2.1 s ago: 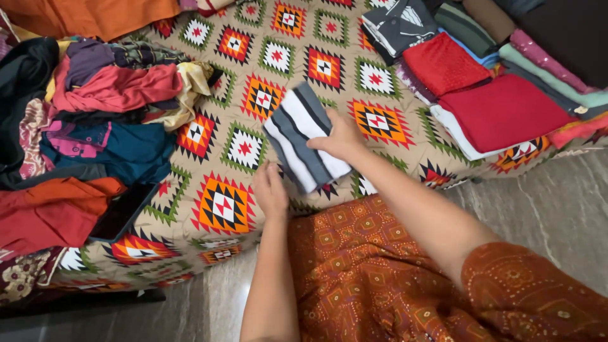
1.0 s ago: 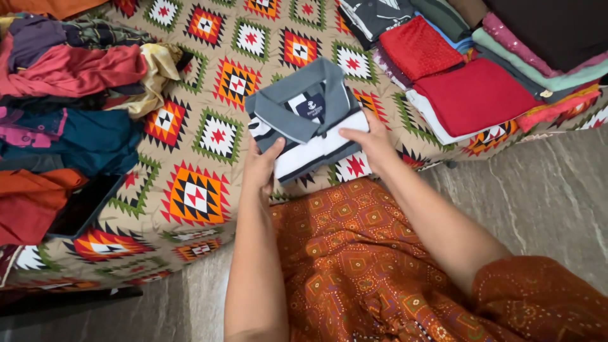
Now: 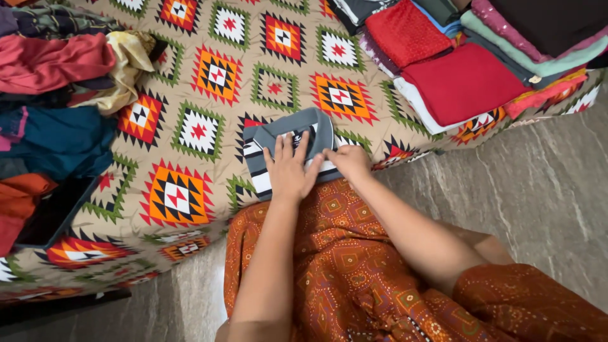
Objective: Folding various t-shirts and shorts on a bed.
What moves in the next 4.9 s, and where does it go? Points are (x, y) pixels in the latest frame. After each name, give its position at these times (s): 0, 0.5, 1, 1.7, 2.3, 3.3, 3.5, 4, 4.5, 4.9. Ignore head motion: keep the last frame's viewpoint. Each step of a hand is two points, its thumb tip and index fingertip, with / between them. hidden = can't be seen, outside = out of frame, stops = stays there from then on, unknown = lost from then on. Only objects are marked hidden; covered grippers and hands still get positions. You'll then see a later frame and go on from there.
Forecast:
grey and white striped polo shirt: (290, 152) (296, 153) (293, 159) (322, 122) outside outside stops
left hand: (323, 159)/(304, 132) (321, 157)/(290, 126) (250, 162)/(240, 169) (288, 119)/(283, 99) (306, 76)/(290, 71) (291, 72)/(296, 73) (267, 85)/(273, 92) (191, 151)/(178, 150) (15, 124)/outside outside
right hand: (325, 152)/(332, 162) (316, 148)/(318, 126) (320, 141)/(325, 133) (355, 107)/(342, 110) outside (321, 66)/(330, 50) (286, 104)/(289, 88) (230, 155)/(224, 138) (226, 152)/(217, 144) (220, 150)/(211, 143)

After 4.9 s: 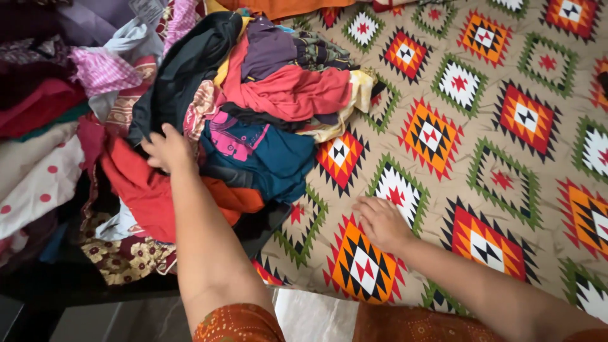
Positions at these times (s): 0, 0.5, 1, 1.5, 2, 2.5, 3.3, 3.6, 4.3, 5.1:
dark grey shorts with white piping: (181, 76) (213, 137) (454, 239) (507, 103) (482, 193) (493, 204) (564, 106) outside (491, 200) (490, 221)
left hand: (169, 123)/(160, 125) (269, 102)/(254, 76) (402, 142)/(427, 89) (306, 71)/(317, 11) (381, 245)/(384, 236) (371, 232)/(376, 215) (392, 8)/(392, 6) (390, 117)/(383, 95) (396, 249)/(397, 219) (472, 247)/(482, 235)
right hand: (362, 219)/(356, 207) (359, 213)/(357, 197) (437, 181)/(434, 161) outside (583, 259)/(588, 242) (605, 256)/outside unknown

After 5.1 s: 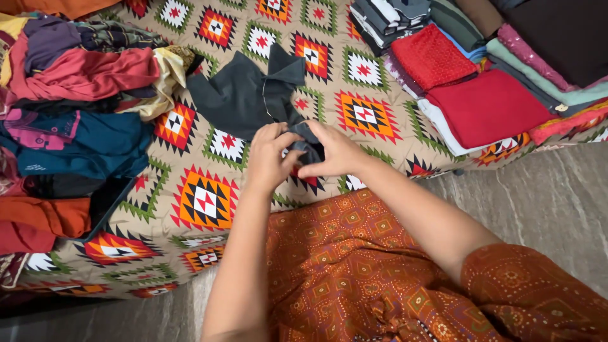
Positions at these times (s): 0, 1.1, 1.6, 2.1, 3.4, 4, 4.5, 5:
dark grey shorts with white piping: (258, 105) (308, 122) (302, 118) (299, 118) (288, 115) (298, 147) (286, 149) (298, 140)
left hand: (297, 153)/(297, 139) (304, 93)/(307, 90) (250, 109)/(219, 96) (231, 113)/(223, 125) (112, 103)/(103, 112) (205, 201)/(191, 204) (261, 180)/(242, 167) (318, 160)/(320, 149)
right hand: (301, 164)/(299, 130) (371, 155)/(373, 138) (368, 151)/(371, 135) (366, 153)/(369, 137) (420, 56)/(425, 38) (416, 125)/(410, 126) (333, 163)/(332, 142) (334, 161)/(338, 158)

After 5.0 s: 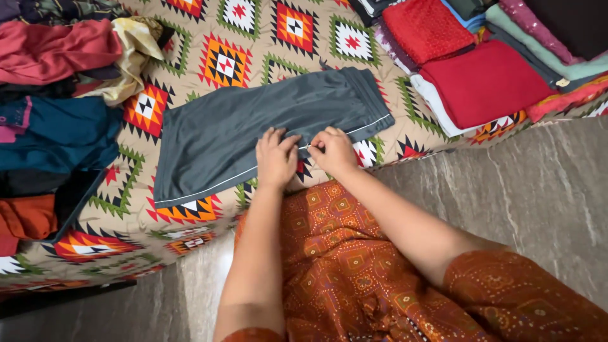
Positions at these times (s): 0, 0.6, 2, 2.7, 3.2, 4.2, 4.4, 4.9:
left hand: (293, 147)/(295, 135) (293, 149)/(296, 133) (298, 147)/(296, 131) (298, 146)/(298, 137) (302, 138)/(298, 134) (297, 130)/(296, 131) stops
right hand: (311, 149)/(315, 145) (306, 149)/(308, 138) (309, 143)/(315, 139) (310, 137)/(316, 138) (306, 135)/(310, 136) (313, 140)/(318, 127) (337, 130)/(336, 116) (338, 131)/(342, 115)

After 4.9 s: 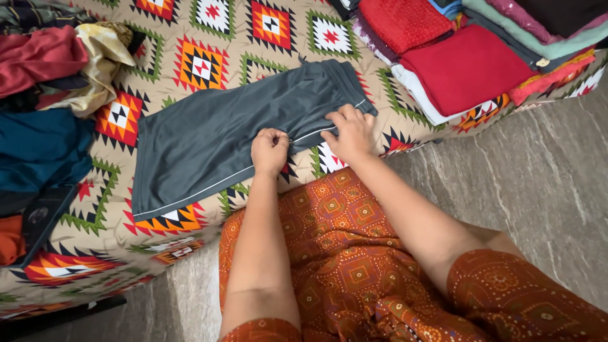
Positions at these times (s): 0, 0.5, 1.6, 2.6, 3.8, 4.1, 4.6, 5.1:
left hand: (284, 136)/(283, 138) (286, 137)/(285, 138) (281, 140)/(281, 139) (288, 135)/(288, 137) (292, 133)/(290, 133) (291, 138)/(290, 131) (294, 142)/(290, 141) (296, 142)/(289, 137)
right hand: (324, 134)/(326, 118) (294, 146)/(296, 141) (289, 142)/(294, 141) (301, 141)/(301, 134) (299, 141)/(303, 139) (296, 137)/(302, 136) (303, 137)/(308, 135) (353, 112)/(359, 112)

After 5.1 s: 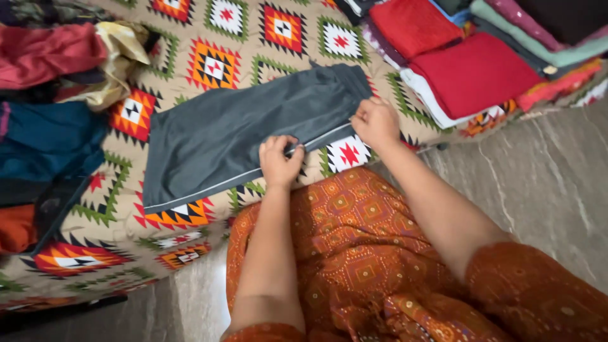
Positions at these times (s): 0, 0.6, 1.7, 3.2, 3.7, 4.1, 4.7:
dark grey shorts with white piping: (258, 128) (255, 135) (278, 173) (275, 168) (275, 170) (275, 174) (275, 178)
left hand: (301, 149)/(294, 144) (247, 183)/(232, 163) (150, 147)/(115, 144) (297, 131)/(295, 130) (297, 129)/(282, 118) (295, 133)/(288, 117) (293, 129)/(289, 132)
right hand: (358, 120)/(365, 120) (374, 135)/(363, 108) (376, 86)/(378, 90) (354, 115)/(346, 114) (289, 127)/(295, 121) (297, 127)/(299, 123) (305, 130)/(310, 126)

